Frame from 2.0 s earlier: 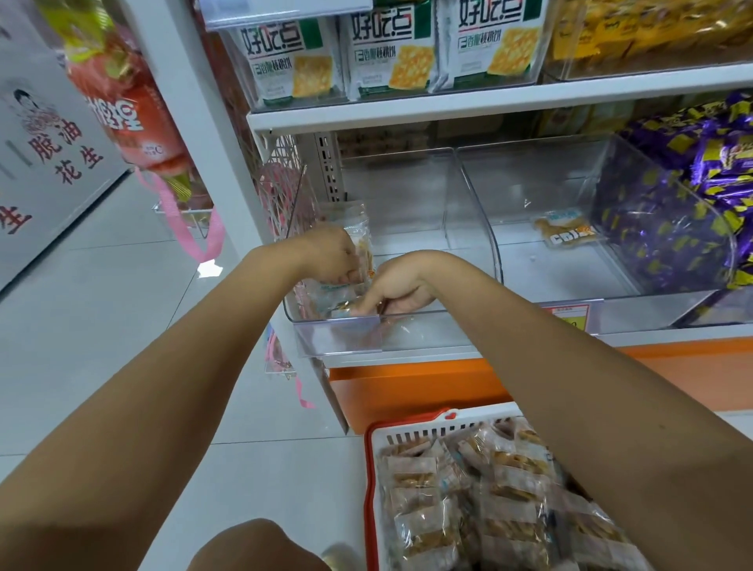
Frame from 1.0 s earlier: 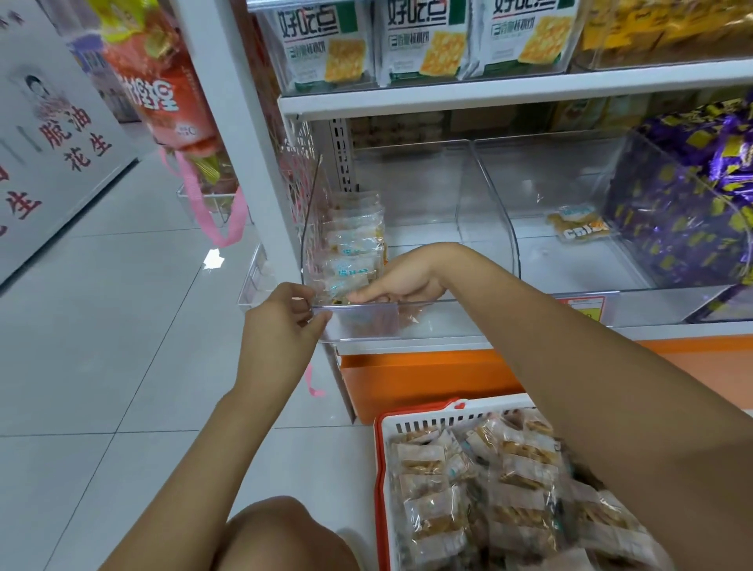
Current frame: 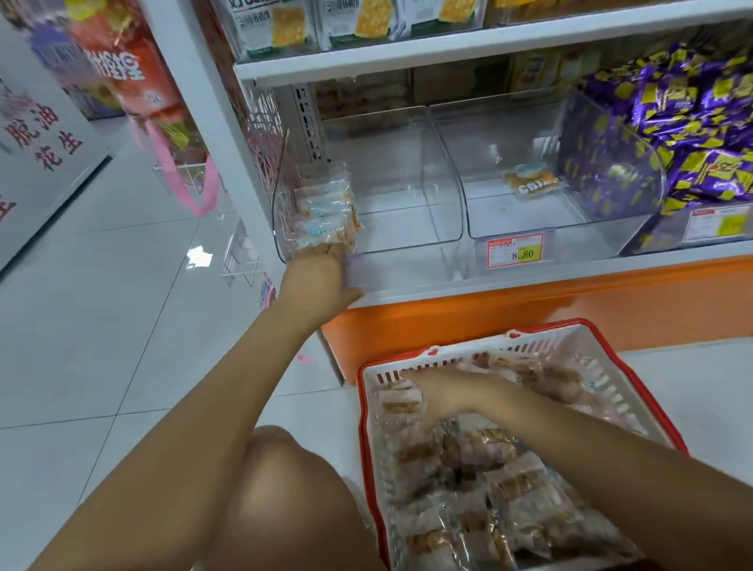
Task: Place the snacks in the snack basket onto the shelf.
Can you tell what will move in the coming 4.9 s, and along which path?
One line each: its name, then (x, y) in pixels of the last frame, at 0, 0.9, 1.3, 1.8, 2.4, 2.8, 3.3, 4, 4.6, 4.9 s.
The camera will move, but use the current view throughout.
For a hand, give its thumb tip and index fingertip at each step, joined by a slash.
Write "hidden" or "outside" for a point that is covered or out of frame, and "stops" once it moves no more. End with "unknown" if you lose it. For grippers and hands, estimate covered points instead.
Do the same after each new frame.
clear snack packet with teal lettering: hidden (406, 426) (403, 323) (423, 337) (406, 272) (396, 259) (344, 172) (378, 179) (371, 180) (371, 178)
clear snack packet with teal lettering: (401, 403) (430, 377) (435, 342) (465, 275) (413, 262) (402, 251) (349, 166) (380, 181) (373, 182) (374, 180)
left hand: (364, 285)/(340, 245) (424, 396)/(416, 414) (434, 337)/(436, 314) (431, 343)/(438, 317) (432, 275)/(427, 275) (423, 261)/(410, 255) (350, 177)/(347, 191) (338, 227)/(336, 215) stops
right hand: (418, 428)/(400, 375) (423, 402)/(434, 357) (434, 332)/(421, 292) (457, 296)/(458, 279) (396, 289)/(420, 242) (384, 179)/(411, 216) (363, 187)/(354, 176) (371, 187)/(397, 179) (380, 185)/(390, 171) (366, 185)/(391, 170)

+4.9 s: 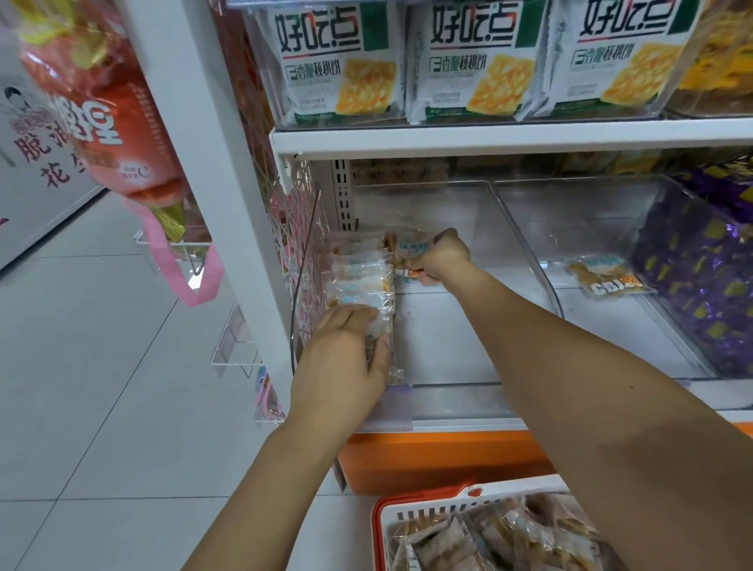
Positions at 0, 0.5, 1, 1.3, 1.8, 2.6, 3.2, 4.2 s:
clear snack packet with teal lettering: hidden hidden hidden hidden hidden hidden (414, 511) (418, 529)
clear snack packet with teal lettering: hidden hidden hidden hidden hidden hidden (442, 511) (540, 490)
left hand: (379, 333)/(373, 312) (380, 333)/(375, 309) (380, 335)/(375, 307) (373, 336)/(377, 304) (413, 447)/(406, 449) outside (421, 516)/(418, 524) (417, 506)/(411, 497)
right hand: (405, 261)/(435, 244) (392, 270)/(419, 238) (419, 253)/(454, 243) (396, 266)/(432, 251) (459, 313)/(494, 338) (469, 566)/(477, 568) (454, 515)/(443, 533) (590, 534)/(624, 557)

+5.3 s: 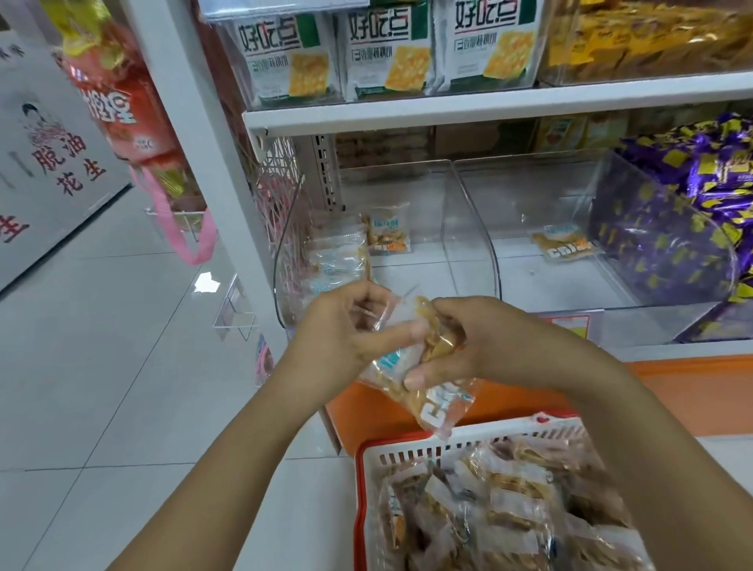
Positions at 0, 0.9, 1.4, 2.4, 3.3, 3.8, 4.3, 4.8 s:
clear snack packet with teal lettering: (409, 359) (391, 233) (394, 237) (394, 235) (390, 239) stops
clear snack packet with teal lettering: (424, 370) (393, 235) (396, 239) (397, 238) (391, 242) stops
clear snack packet with teal lettering: hidden hidden hidden hidden hidden hidden (499, 475) (499, 497)
left hand: (428, 324)/(407, 311) (348, 292)/(351, 263) (350, 288)/(351, 259) (349, 288)/(351, 260) (387, 440)/(365, 465) (377, 524)/(368, 530) (487, 556)/(484, 564) (453, 483)/(452, 471)
right hand: (400, 386)/(410, 347) (374, 247)/(409, 234) (389, 227)/(409, 228) (379, 248)/(404, 211) (440, 404)/(473, 397) (508, 554)/(527, 461) (511, 493)/(516, 456) (491, 540)/(487, 515)

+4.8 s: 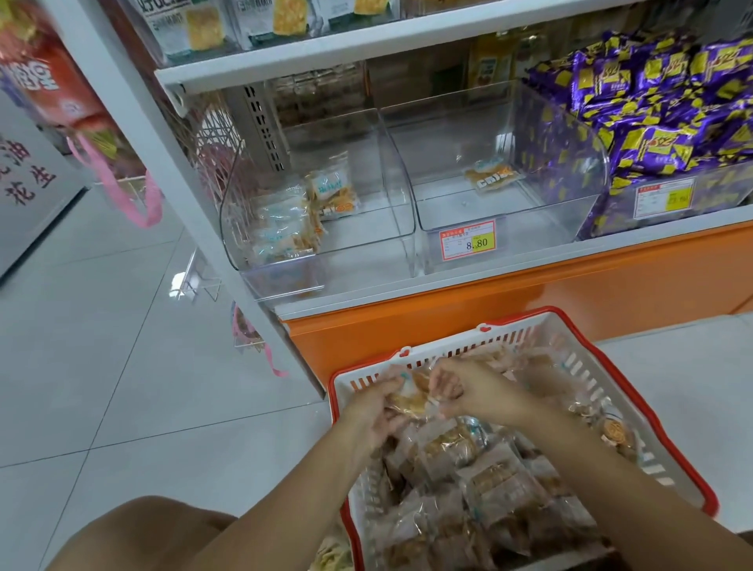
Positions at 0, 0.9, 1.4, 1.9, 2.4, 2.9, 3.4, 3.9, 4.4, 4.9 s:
clear snack packet with teal lettering: (407, 398) (382, 356) (388, 304) (353, 279) (329, 157) (339, 205) (328, 211) (327, 206) (336, 205) (336, 205)
clear snack packet with teal lettering: (440, 384) (421, 312) (400, 292) (357, 274) (331, 154) (341, 206) (329, 212) (328, 208) (337, 207) (337, 207)
clear snack packet with teal lettering: hidden hidden hidden hidden hidden hidden hidden hidden (407, 361) (426, 378)
left hand: (405, 384)/(407, 378) (364, 325)/(384, 332) (370, 269)/(400, 290) (352, 263)/(348, 237) (290, 239)/(288, 226) (291, 240)/(292, 227) (297, 236)/(297, 223) (296, 237)/(296, 224) (309, 265)/(311, 277) (349, 419)/(336, 426)
right hand: (436, 417)/(431, 398) (433, 322)/(437, 326) (409, 329)/(402, 322) (355, 273)/(368, 220) (326, 172)/(344, 140) (336, 200)/(363, 181) (340, 215)/(338, 150) (346, 216)/(317, 166) (322, 172)/(333, 180) (436, 414)/(442, 349)

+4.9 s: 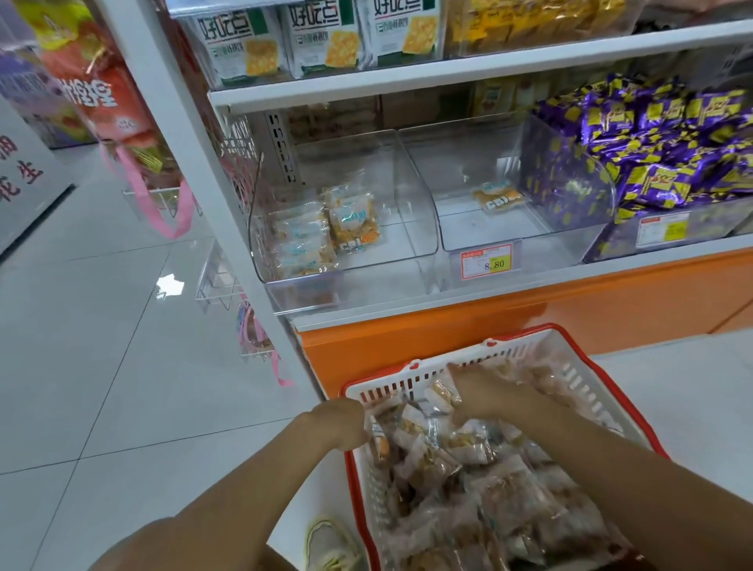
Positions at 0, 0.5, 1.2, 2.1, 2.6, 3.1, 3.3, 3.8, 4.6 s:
clear snack packet with teal lettering: hidden hidden (421, 392) (442, 376) (417, 341) (433, 343) (420, 309) (361, 262) (352, 225)
clear snack packet with teal lettering: (442, 392) (443, 401) (420, 349) (464, 322) (501, 340) (442, 326) (421, 289) (349, 234) (342, 216)
left hand: (365, 431)/(352, 438) (368, 427)/(358, 434) (432, 347)/(436, 379) (451, 382)/(454, 355) (411, 339)/(426, 331) (434, 283)/(445, 301) (434, 307)/(432, 285) (373, 263)/(362, 228) (353, 230)/(361, 244)
right hand: (449, 427)/(452, 364) (454, 438)/(453, 386) (438, 366)/(434, 358) (452, 331)/(446, 316) (504, 370)/(491, 346) (421, 290)/(417, 305) (392, 258)/(385, 264) (371, 271)/(352, 238) (362, 236)/(370, 207)

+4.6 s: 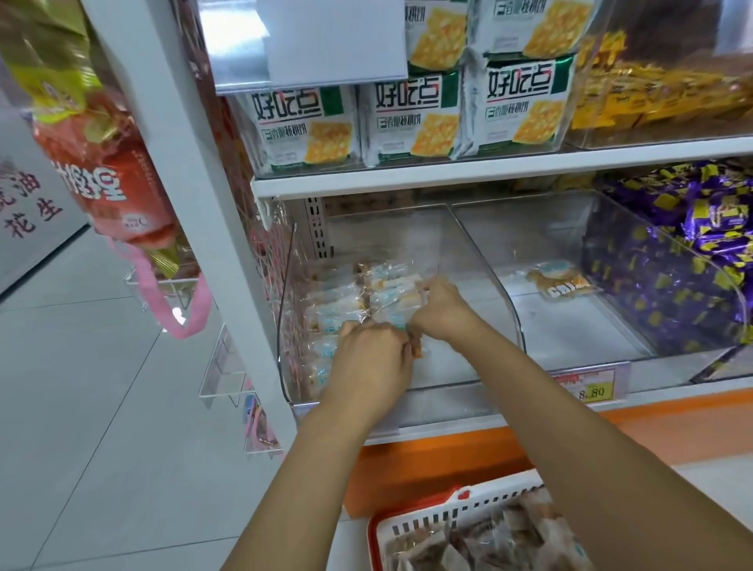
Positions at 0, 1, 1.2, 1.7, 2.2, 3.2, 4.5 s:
clear snack packet with teal lettering: (399, 321) (403, 333) (403, 333) (406, 340) (409, 347) (395, 325) (406, 339)
left hand: (406, 333)/(412, 346) (408, 344)/(404, 369) (410, 343)/(400, 373) (408, 345)/(400, 373) (409, 345)/(397, 377) (411, 340)/(408, 356) outside
right hand: (408, 330)/(417, 290) (381, 291)/(389, 302) (381, 289)/(401, 311) (408, 356)/(411, 307) (415, 358)/(411, 286) (418, 313)/(401, 302) outside

